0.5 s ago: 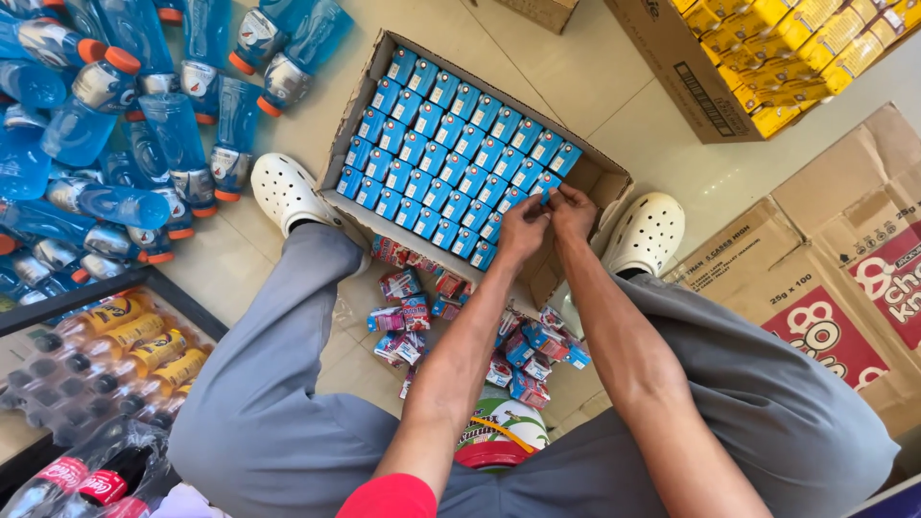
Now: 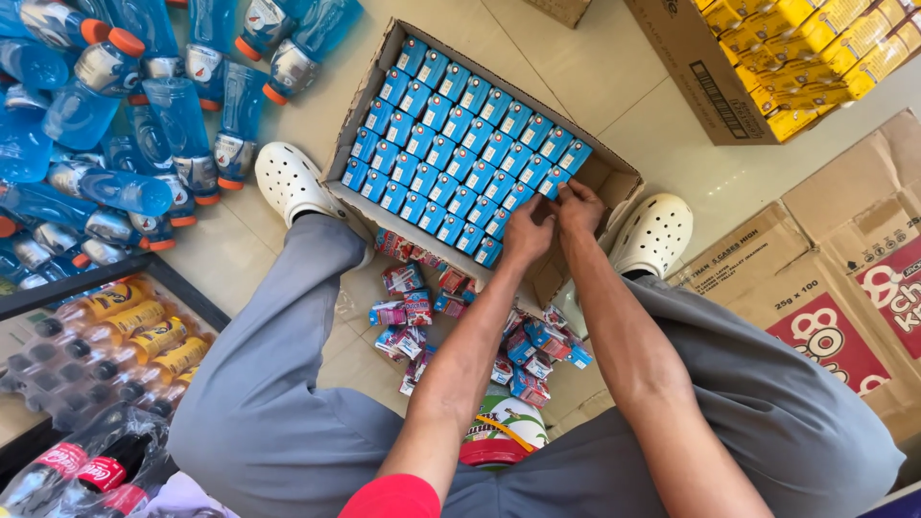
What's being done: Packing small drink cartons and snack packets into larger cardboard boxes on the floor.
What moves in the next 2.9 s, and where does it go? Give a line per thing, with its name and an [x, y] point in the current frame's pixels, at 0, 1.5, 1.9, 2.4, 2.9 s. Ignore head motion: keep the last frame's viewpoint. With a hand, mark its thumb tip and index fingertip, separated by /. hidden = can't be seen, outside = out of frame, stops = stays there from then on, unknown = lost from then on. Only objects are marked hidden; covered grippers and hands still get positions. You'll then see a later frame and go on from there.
small blue-topped drink carton: [554, 181] [534, 231] stops
left hand: [553, 216]/[539, 192] [482, 248]/[483, 246] [481, 247]/[478, 242] [473, 276]/[454, 272] [479, 269]/[464, 270]
right hand: [562, 182]/[564, 177] [473, 253]/[479, 241] [478, 276]/[486, 270] [472, 274]/[471, 267] [474, 293]/[459, 273]

